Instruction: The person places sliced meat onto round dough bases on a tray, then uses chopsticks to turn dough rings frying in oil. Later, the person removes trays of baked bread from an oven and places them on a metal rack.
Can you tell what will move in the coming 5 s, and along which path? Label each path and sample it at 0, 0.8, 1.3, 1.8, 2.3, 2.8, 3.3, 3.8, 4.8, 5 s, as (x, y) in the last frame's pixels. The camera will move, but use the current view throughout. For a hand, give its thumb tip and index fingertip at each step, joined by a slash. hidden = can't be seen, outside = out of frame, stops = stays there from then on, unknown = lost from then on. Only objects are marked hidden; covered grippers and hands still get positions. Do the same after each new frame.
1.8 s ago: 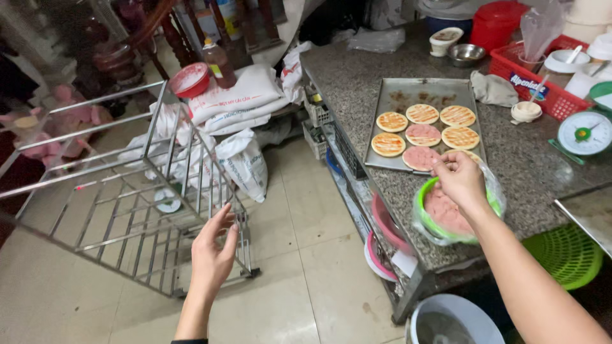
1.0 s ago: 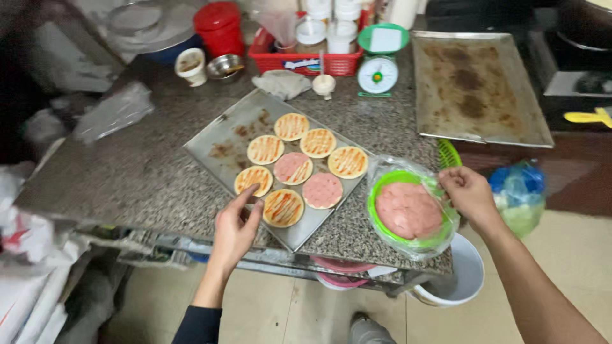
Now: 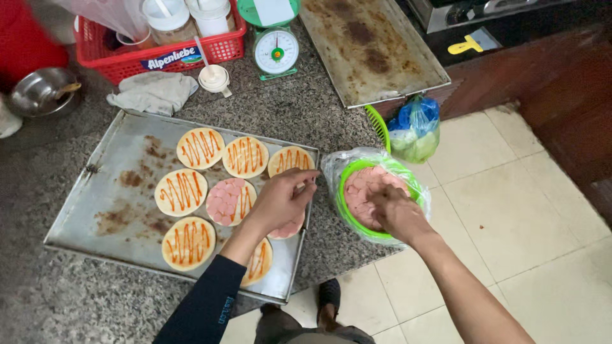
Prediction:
handful of pink meat slices: hidden hidden (380, 207) (391, 190) (371, 192) (283, 215) (253, 212) (266, 208) (265, 209) (256, 204)
left hand: (314, 190)/(317, 175) (280, 199)/(287, 185) (295, 214)/(300, 200) (294, 219)/(299, 206) (278, 210)/(286, 195) (269, 210)/(271, 199) (234, 196)/(232, 193) (215, 184)/(214, 182) (235, 183)/(230, 184) (240, 195)/(238, 190)
right hand: (375, 214)/(369, 196) (375, 214)/(385, 214) (370, 217)/(377, 197) (386, 190)/(390, 185) (378, 191)/(371, 180) (287, 207)/(283, 203) (251, 212)/(252, 200) (270, 203)/(265, 198) (273, 201)/(266, 195) (262, 195)/(257, 188)

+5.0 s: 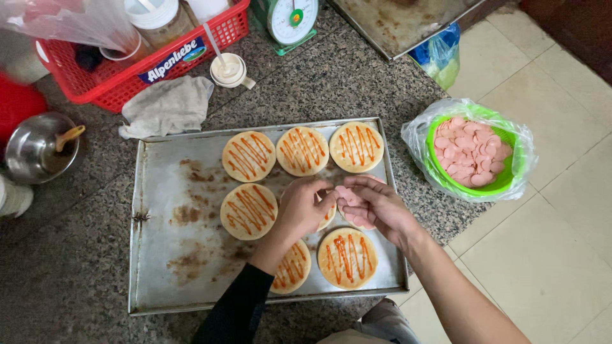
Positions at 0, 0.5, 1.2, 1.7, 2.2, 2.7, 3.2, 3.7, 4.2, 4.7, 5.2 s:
handful of pink meat slices: (351, 199) (362, 199) (366, 197) (355, 200) (363, 202) (369, 203) (367, 203) (357, 206) (371, 201) (369, 206) (350, 212)
left hand: (335, 195)/(328, 190) (310, 181)/(307, 179) (327, 187)/(320, 188) (341, 193)/(336, 185) (320, 192)/(323, 193) (332, 198)/(330, 198) (328, 192)/(324, 194) (348, 202)/(346, 196) (313, 199)/(309, 198) (326, 210)/(321, 212) (334, 205)/(331, 201)
right hand: (357, 188)/(345, 181) (359, 191)/(354, 188) (370, 190)/(364, 184) (361, 194)/(353, 185) (364, 194)/(354, 192) (374, 197)/(363, 190) (367, 198)/(360, 195) (359, 192)/(349, 192) (377, 186)/(364, 188) (375, 196)/(366, 196) (354, 198)/(342, 199)

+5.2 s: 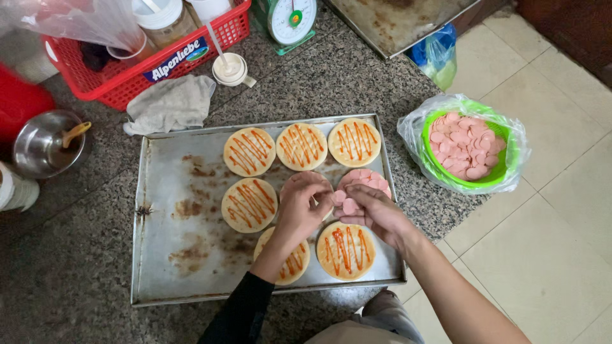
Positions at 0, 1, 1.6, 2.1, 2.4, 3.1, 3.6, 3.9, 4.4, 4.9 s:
handful of pink meat slices: (347, 204) (355, 201) (347, 203) (351, 195) (354, 193) (352, 190) (343, 190) (344, 193) (356, 190) (351, 193)
left hand: (331, 196)/(328, 192) (316, 207)/(309, 211) (337, 205)/(339, 194) (308, 187)/(306, 183) (310, 184)/(313, 181) (328, 184)/(323, 187) (331, 186)/(329, 185) (333, 188)/(326, 189) (316, 188)/(313, 187) (317, 190)/(309, 192)
right hand: (351, 189)/(340, 191) (353, 194)/(349, 192) (348, 189)/(337, 188) (352, 188)/(343, 182) (356, 188)/(352, 180) (359, 179)/(351, 167) (346, 182)/(338, 183) (347, 181)/(341, 181) (357, 180)/(352, 184) (353, 187)/(344, 186)

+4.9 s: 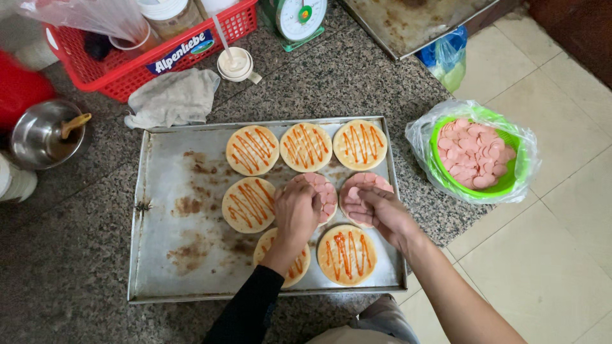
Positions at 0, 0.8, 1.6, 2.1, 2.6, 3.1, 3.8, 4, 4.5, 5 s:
handful of pink meat slices: (356, 199) (355, 202) (363, 210) (382, 238) (366, 221) (346, 227) (337, 229) (332, 231) (302, 237) hidden
round pink meat slice: hidden hidden hidden (373, 235) (281, 226) (277, 235) (285, 233) stops
round pink meat slice: hidden hidden hidden hidden hidden hidden hidden hidden (292, 243) (275, 250)
left hand: (321, 194)/(313, 195) (319, 211)/(320, 206) (350, 207)/(347, 200) (386, 251)/(376, 246) (284, 230)/(277, 229) (279, 238)/(274, 238) (286, 235)/(276, 238) (284, 235)/(275, 237) (293, 245)/(286, 242) (282, 252)/(279, 248)
right hand: (358, 193)/(349, 192) (359, 196)/(347, 189) (378, 209)/(361, 197) (391, 239)/(377, 220) (369, 222)/(364, 208) (348, 222)/(344, 219) (344, 224)/(336, 221) (339, 227)/(332, 223) (311, 232)/(300, 234) (330, 221)/(317, 224)

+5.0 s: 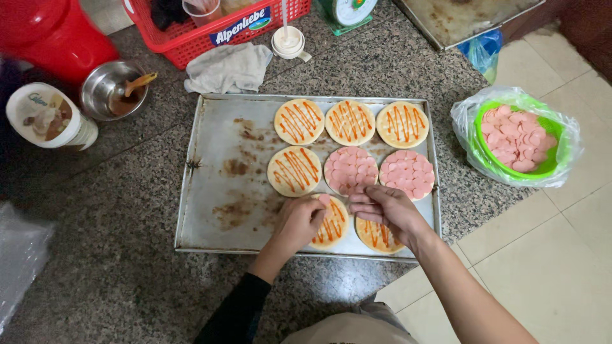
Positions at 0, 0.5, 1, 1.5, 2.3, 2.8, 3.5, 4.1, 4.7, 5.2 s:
handful of pink meat slices: hidden hidden hidden hidden (515, 142) (522, 139) (434, 179) (379, 208) (373, 219) (370, 221)
round pink meat slice: hidden hidden hidden hidden hidden hidden (434, 168) (319, 201) (318, 219) (320, 223)
left hand: (326, 210)/(323, 208) (322, 208)/(316, 206) (347, 177)/(340, 177) (469, 149)/(464, 146) (484, 150)/(478, 145) (486, 156)/(480, 152) (437, 166)/(434, 161) (322, 200)/(316, 201) (323, 222)/(318, 222) (318, 223)/(312, 222)
right hand: (371, 188)/(357, 191) (372, 191)/(360, 196) (431, 187)/(417, 186) (545, 165)/(544, 152) (507, 146)/(508, 131) (534, 131)/(516, 131) (443, 164)/(424, 166) (387, 194)/(376, 198) (380, 208)/(368, 209) (378, 208)/(365, 212)

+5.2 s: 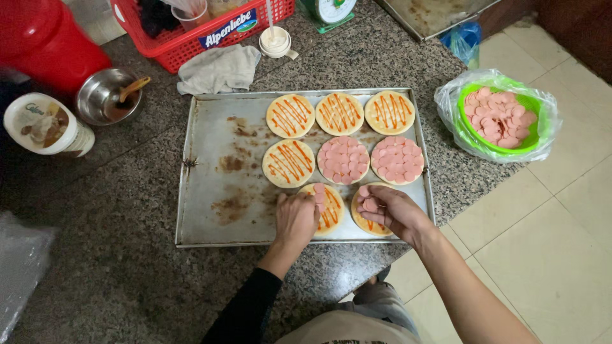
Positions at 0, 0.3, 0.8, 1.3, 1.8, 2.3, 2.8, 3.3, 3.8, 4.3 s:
handful of pink meat slices: (368, 201) (358, 203) (352, 206) (357, 204) (350, 212) (352, 209) (355, 203) (349, 194) (337, 187) (351, 182)
round pink meat slice: hidden (352, 195) (309, 199) (319, 215) stops
round pink meat slice: hidden hidden hidden hidden (339, 208) (307, 206) (320, 222) stops
round pink meat slice: hidden hidden hidden hidden hidden hidden hidden (346, 192) (328, 185) (308, 189)
left hand: (318, 207)/(312, 206) (322, 198)/(314, 202) (313, 197)/(306, 198) (319, 213)/(314, 211) (334, 205)/(333, 200) (310, 204)/(307, 205) (318, 222)/(312, 222) (328, 198)/(328, 191) (322, 186)/(318, 185) (310, 187)/(303, 191)
right hand: (375, 187)/(363, 192) (366, 188)/(351, 197) (353, 197)/(344, 193) (357, 202)/(354, 193) (349, 200)/(344, 204) (356, 200)/(347, 196) (360, 209)/(354, 198) (353, 191)/(346, 191) (347, 180)/(336, 182) (355, 183)/(350, 178)

